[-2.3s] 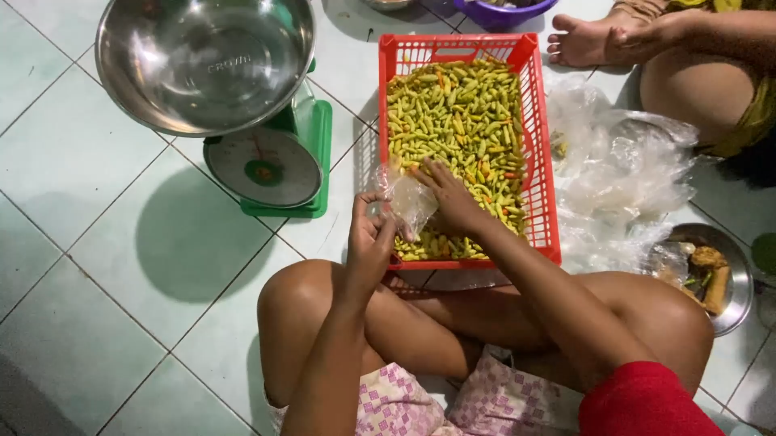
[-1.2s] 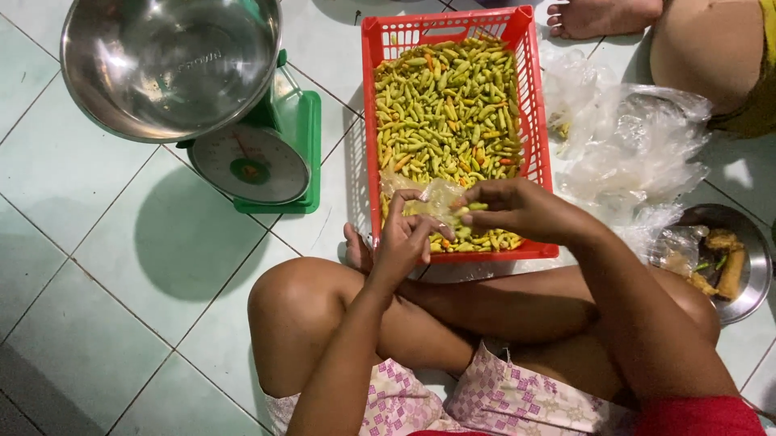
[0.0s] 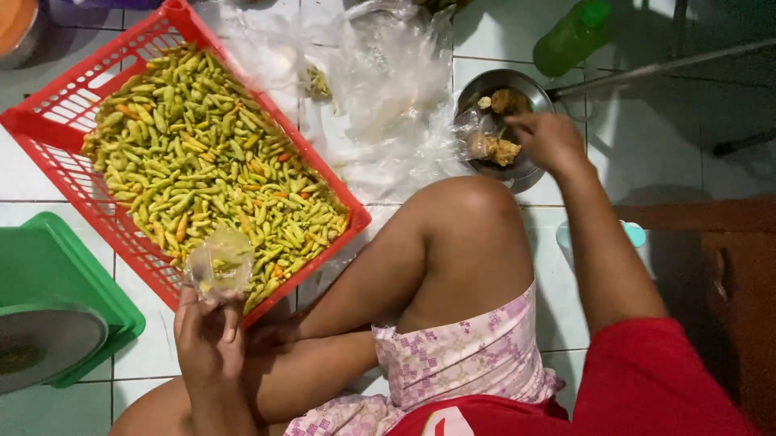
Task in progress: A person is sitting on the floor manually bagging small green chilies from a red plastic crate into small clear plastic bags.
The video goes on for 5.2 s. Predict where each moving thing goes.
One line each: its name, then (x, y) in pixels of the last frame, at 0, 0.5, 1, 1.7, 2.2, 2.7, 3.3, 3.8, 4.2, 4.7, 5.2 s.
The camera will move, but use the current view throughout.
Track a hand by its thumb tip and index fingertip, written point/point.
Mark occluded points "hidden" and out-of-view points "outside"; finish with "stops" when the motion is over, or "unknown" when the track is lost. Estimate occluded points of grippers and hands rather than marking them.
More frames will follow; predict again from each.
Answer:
small clear plastic bag: (221, 263) (221, 269) (207, 281) (202, 280) (207, 275) (192, 284) (196, 284) (204, 273) (206, 282) (208, 287) (214, 288)
golden fried snack piece: hidden hidden hidden hidden hidden hidden hidden hidden hidden (504, 219) (520, 217)
handful of green chilies: hidden hidden hidden hidden (221, 228) (176, 276) hidden hidden hidden hidden hidden
left hand: (216, 302)/(209, 276) (209, 300)/(201, 272) (191, 305)/(181, 281) (186, 311)/(173, 277) (184, 294)/(184, 268) (192, 299)/(172, 264) (193, 302)/(173, 269) (217, 324)/(207, 309) (199, 312)/(179, 275) (185, 308)/(180, 275) (204, 317)/(190, 280)
right hand: (520, 128)/(506, 120) (515, 122)/(501, 110) (308, 251)/(282, 240) (274, 269)/(265, 239) (228, 253)/(210, 244) (183, 294)/(160, 272) (202, 284)/(156, 262) (347, 163)/(341, 151) (580, 201)/(581, 193) (503, 230)/(507, 204) (516, 227)/(531, 203)

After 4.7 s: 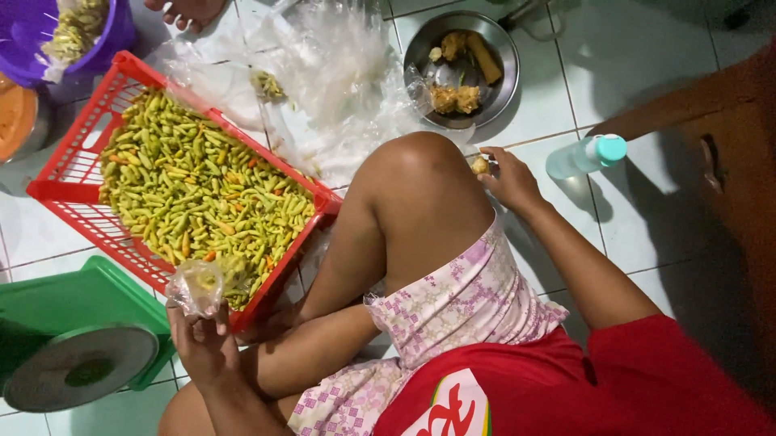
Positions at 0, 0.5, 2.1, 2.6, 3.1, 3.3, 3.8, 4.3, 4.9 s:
golden fried snack piece: (480, 166) (490, 160) hidden hidden hidden hidden (526, 93) hidden hidden
left hand: (178, 306)/(175, 281) (198, 311)/(182, 284) (201, 307)/(190, 285) (201, 306)/(191, 288) (193, 302)/(188, 290) (193, 301)/(188, 291) (188, 299)/(190, 291) (194, 305)/(190, 293) (193, 310)/(183, 288)
right hand: (482, 178)/(481, 150) (486, 171)/(498, 143) unknown

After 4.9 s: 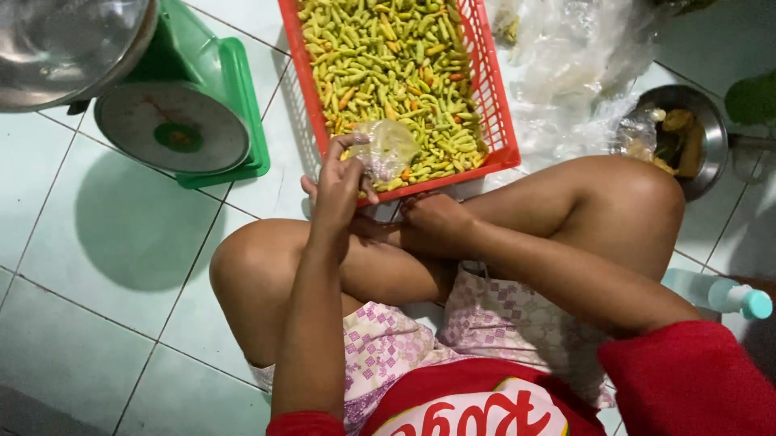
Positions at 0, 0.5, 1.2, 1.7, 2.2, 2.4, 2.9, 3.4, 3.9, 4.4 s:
small clear plastic bag: (384, 149) (387, 151) (386, 154) (383, 152) (377, 147) (371, 141) (365, 142) (375, 132) (374, 131) (369, 131)
handful of green chilies: hidden hidden hidden hidden hidden hidden hidden (425, 66) (381, 107) hidden
left hand: (361, 164)/(364, 139) (362, 166)/(368, 141) (361, 169)/(366, 145) (359, 165)/(364, 146) (347, 161)/(350, 137) (345, 157)/(347, 130) (340, 156)/(340, 130) (352, 148)/(352, 120) (354, 145)/(352, 116) (354, 138)/(351, 108)
right hand: (401, 224)/(405, 221) (377, 250)/(382, 223) (394, 234)/(400, 225) (416, 157)/(408, 146) (406, 113)/(398, 98) (394, 123)/(365, 98) (403, 164)/(399, 142) (418, 85)/(408, 72) (390, 108)/(377, 99) (396, 123)/(365, 105)

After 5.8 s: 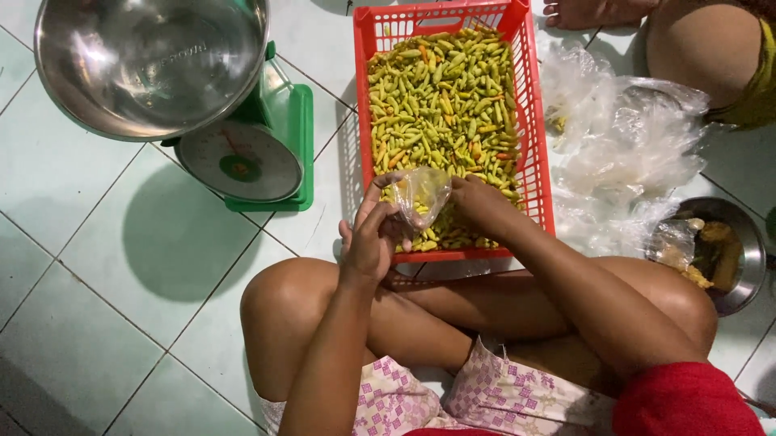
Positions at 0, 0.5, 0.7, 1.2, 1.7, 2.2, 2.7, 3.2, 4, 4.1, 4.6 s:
handful of green chilies: hidden (488, 168) (447, 192) (435, 202) hidden hidden hidden hidden hidden hidden hidden
right hand: (454, 213)/(448, 205) (469, 194)/(460, 164) (447, 216)/(428, 191) (459, 207)/(428, 182) (469, 188)/(447, 157) (464, 203)/(459, 195) (448, 220)/(432, 199) (441, 226)/(418, 196) (453, 191)/(444, 174) (449, 189)/(442, 174) (448, 202)/(436, 182)

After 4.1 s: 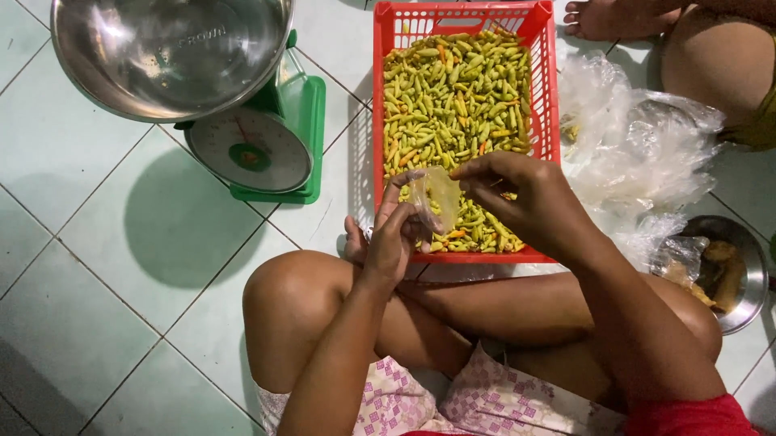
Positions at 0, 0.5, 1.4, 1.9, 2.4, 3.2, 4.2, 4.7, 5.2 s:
handful of green chilies: hidden hidden (509, 179) (487, 179) (475, 183) hidden hidden hidden hidden
left hand: (417, 206)/(419, 172) (408, 206)/(410, 169) (425, 200)/(429, 177) (427, 201)/(430, 175) (431, 210)/(434, 174) (427, 207)/(423, 168) (434, 208)/(435, 164) (429, 208)/(428, 167) (427, 207)/(424, 164)
right hand: (467, 189)/(460, 174) (457, 203)/(446, 183) (502, 202)/(489, 180) (482, 192)/(469, 177) (478, 200)/(468, 184) (487, 184)/(471, 155) (461, 204)/(447, 150) (462, 212)/(434, 159) (418, 290)/(404, 283)

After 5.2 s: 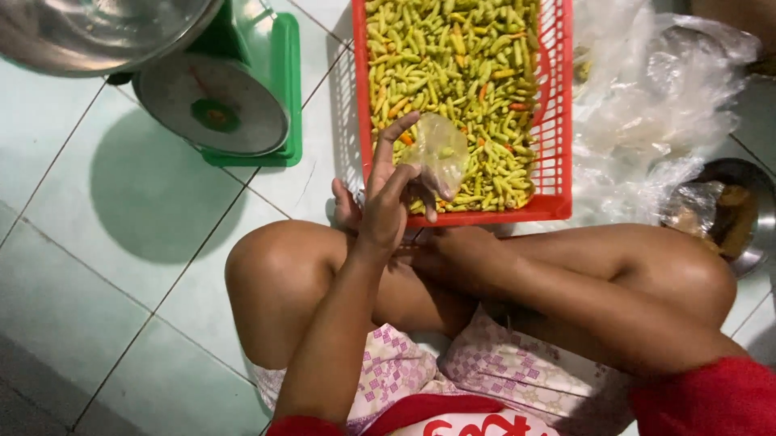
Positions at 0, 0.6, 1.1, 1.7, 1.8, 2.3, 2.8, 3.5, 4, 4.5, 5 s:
small clear plastic bag: (436, 154) (435, 158) (428, 160) (422, 160) (429, 163) (418, 163) (428, 166) (430, 164) stops
left hand: (418, 169)/(412, 117) (418, 169)/(419, 127) (408, 167)/(413, 130) (402, 166)/(400, 132) (409, 172)/(414, 140) (399, 171)/(402, 136) (406, 175)/(409, 132) (415, 164)/(416, 123) (417, 168)/(420, 137) (418, 169)/(419, 135) (417, 167)/(417, 130)
right hand: (412, 258)/(397, 251) (412, 241)/(413, 240) (421, 243)/(422, 248) (494, 164)/(477, 147) (484, 146)/(471, 125) (374, 79)/(375, 49) (473, 114)/(466, 99) (457, 143)/(433, 128) (466, 168)/(442, 140) (471, 162)/(442, 130) (452, 157)/(446, 133)

